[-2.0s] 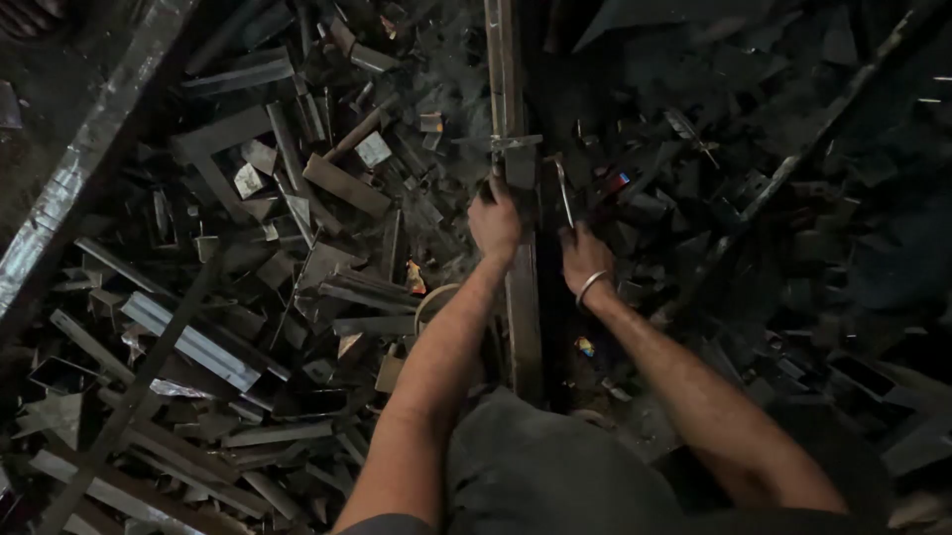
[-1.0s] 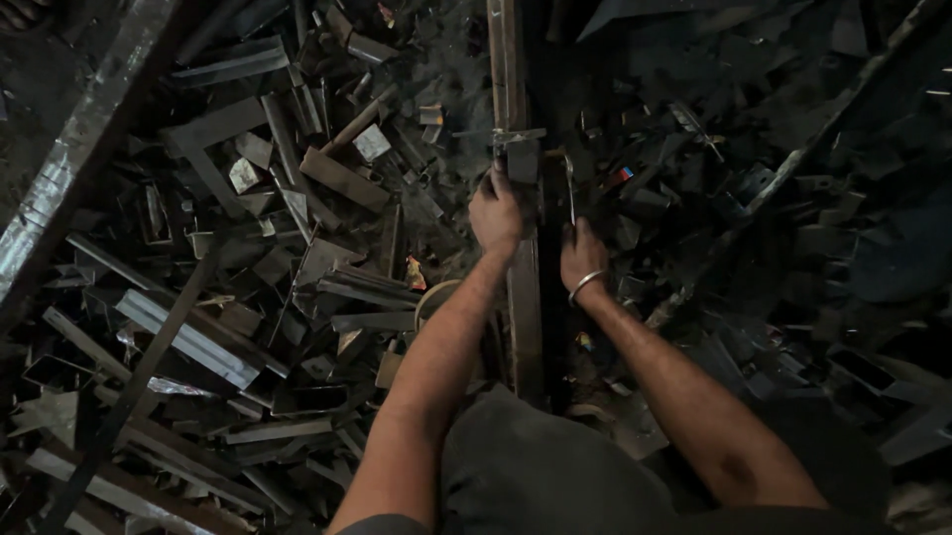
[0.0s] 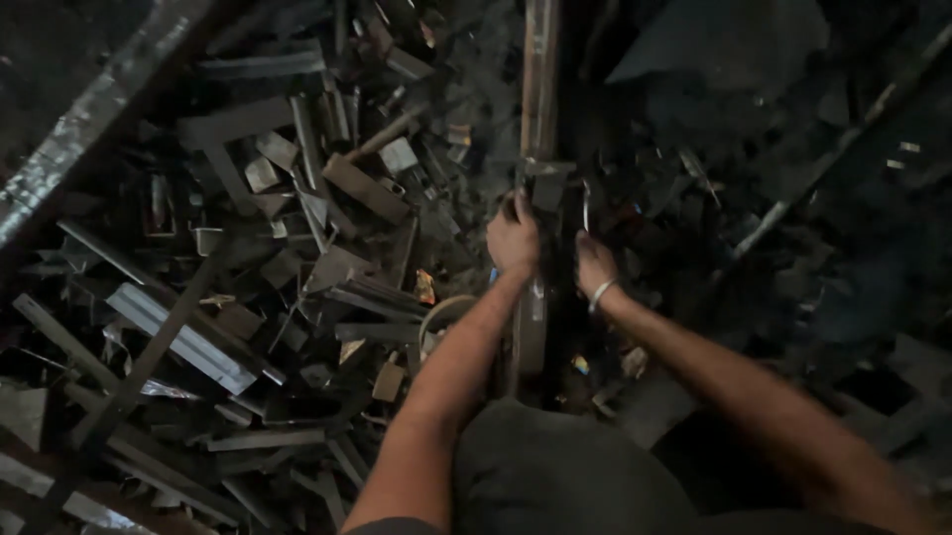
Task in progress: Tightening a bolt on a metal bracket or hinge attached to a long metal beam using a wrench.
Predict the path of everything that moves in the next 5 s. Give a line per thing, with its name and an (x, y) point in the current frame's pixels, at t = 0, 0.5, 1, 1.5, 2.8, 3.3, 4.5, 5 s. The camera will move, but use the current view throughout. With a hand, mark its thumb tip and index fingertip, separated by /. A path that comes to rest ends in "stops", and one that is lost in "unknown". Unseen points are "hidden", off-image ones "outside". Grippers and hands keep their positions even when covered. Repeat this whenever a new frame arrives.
silver metal wrench: (586, 211) (597, 231) (576, 222) (574, 220) (594, 223) (576, 229) stops
right hand: (580, 236)/(573, 251) (585, 256)/(584, 261) (578, 254)/(584, 256) (574, 265)/(579, 247) (597, 245)/(598, 259) (577, 261)/(583, 268) (574, 282)/(586, 263) (573, 268)/(585, 251)

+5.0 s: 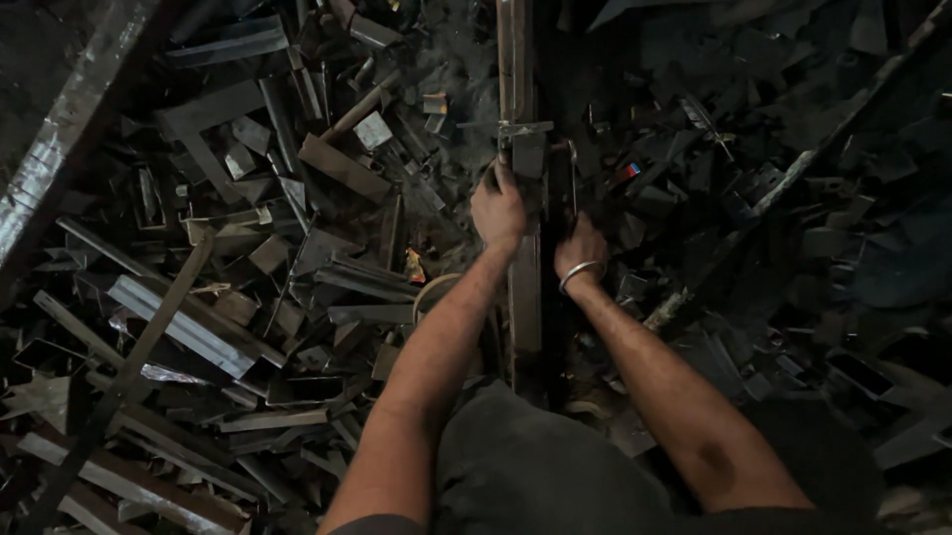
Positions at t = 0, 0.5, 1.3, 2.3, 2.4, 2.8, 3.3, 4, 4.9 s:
right hand: (570, 230)/(582, 212) (570, 224)/(573, 224) (568, 221)/(569, 224) (571, 206)/(572, 238) (575, 198)/(573, 230) (589, 208)/(589, 221) (572, 218)/(580, 222) (564, 238)/(576, 215) (584, 197)/(586, 211)

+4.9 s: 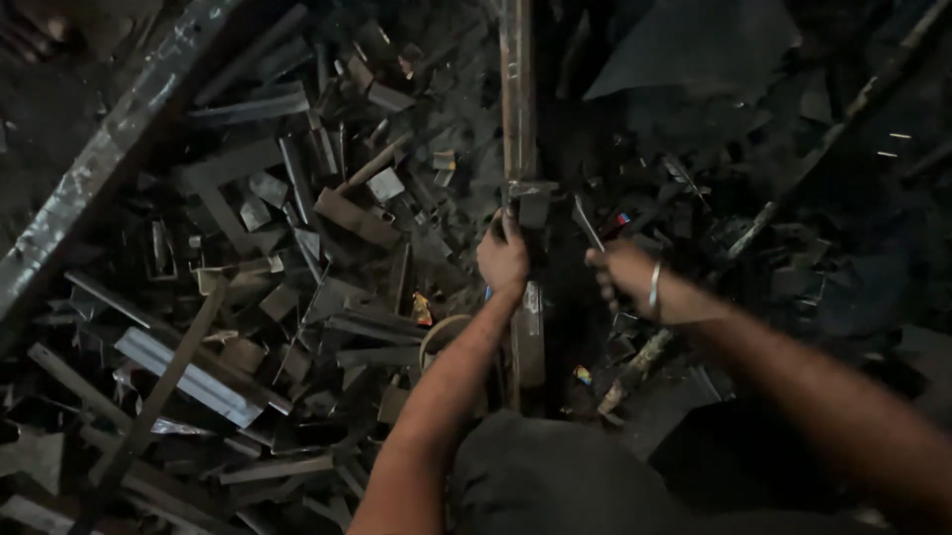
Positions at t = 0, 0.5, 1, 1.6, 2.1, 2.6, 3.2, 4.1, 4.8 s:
silver metal wrench: (589, 227) (581, 258) (571, 260) (571, 261) (577, 261) (572, 244) (567, 232) (570, 228) (576, 250)
left hand: (509, 212)/(501, 210) (501, 210)/(498, 204) (497, 216)/(488, 211) (498, 208)/(494, 200) (552, 237)/(488, 202) stops
right hand: (589, 253)/(592, 265) (570, 294)/(582, 281) (567, 296)/(574, 279) (566, 301)/(572, 279) (569, 285)/(564, 292) (575, 270)/(579, 274) (564, 262)/(567, 264) (556, 269)/(563, 272) (577, 282)/(585, 280)

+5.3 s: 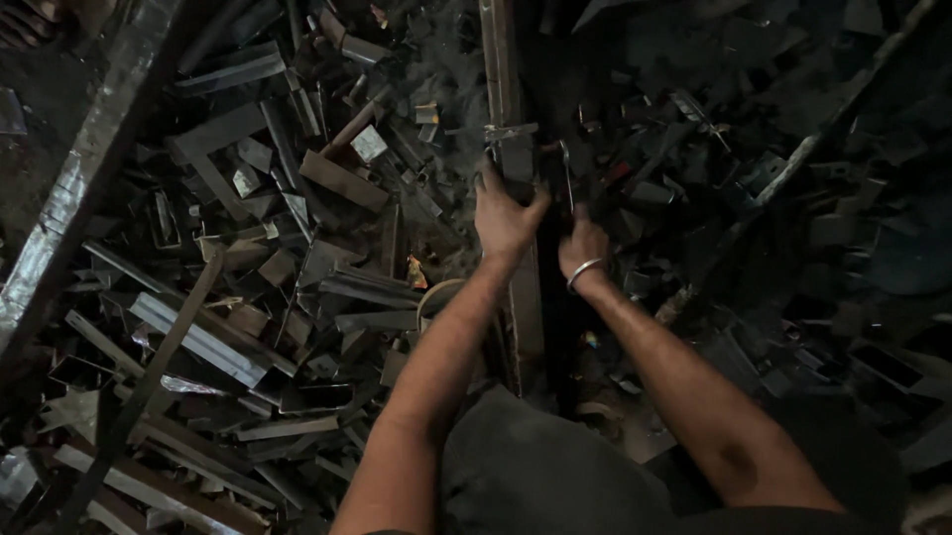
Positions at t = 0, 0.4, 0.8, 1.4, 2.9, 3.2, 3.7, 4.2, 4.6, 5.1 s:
right hand: (572, 238)/(581, 206) (571, 234)/(574, 209) (568, 226)/(573, 214) (582, 211)/(568, 206) (574, 233)/(580, 210) (570, 223)/(580, 215) (589, 199)/(581, 227) (585, 192)/(594, 205) (585, 218)/(598, 221) (567, 223)/(575, 202)

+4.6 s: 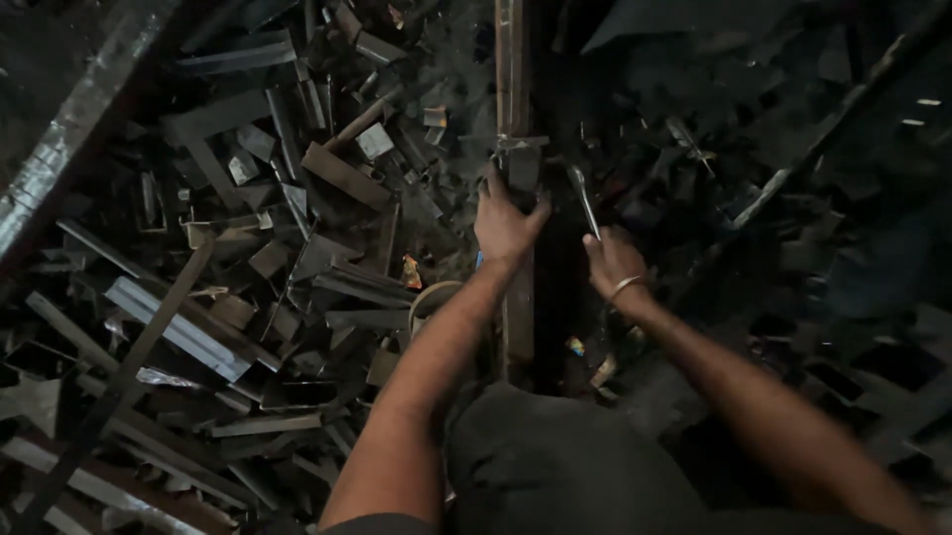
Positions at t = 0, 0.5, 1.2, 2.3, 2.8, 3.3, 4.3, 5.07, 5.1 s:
silver metal wrench: (588, 207) (564, 193) (567, 193) (586, 176) (577, 199) (568, 192) (582, 170) (560, 188) (559, 187)
right hand: (586, 237)/(597, 242) (566, 241)/(576, 221) (564, 239)/(577, 219) (588, 198)/(595, 210) (575, 232)/(586, 235) (566, 230)/(574, 225) (579, 195)/(593, 205) (559, 220)/(566, 223) (558, 220)/(566, 221)

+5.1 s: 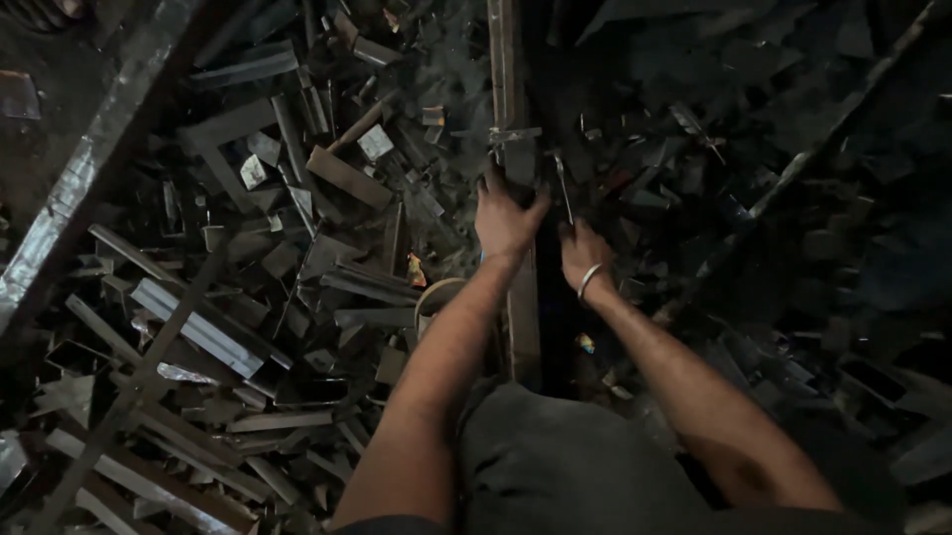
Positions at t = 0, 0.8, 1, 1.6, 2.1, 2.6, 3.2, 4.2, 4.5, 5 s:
silver metal wrench: (565, 192) (573, 191) (578, 188) (585, 184) (574, 203) (575, 188) (571, 193) (584, 184) (583, 186) (568, 198)
left hand: (548, 190)/(490, 163) (551, 195)/(497, 168) (556, 201)/(491, 163) (550, 204)/(489, 160) (548, 195)/(482, 163) (550, 194)/(488, 167) (549, 196)/(482, 161) (549, 212)/(485, 164) (543, 204)/(482, 160) (542, 194)/(475, 156)
right hand: (564, 225)/(573, 226) (568, 220)/(569, 223) (587, 216)/(577, 236) (585, 209)/(590, 227) (570, 238)/(577, 241) (574, 227)/(578, 218) (572, 232)/(579, 226) (580, 199)/(589, 226) (591, 214)/(592, 226) (565, 231)/(567, 237)

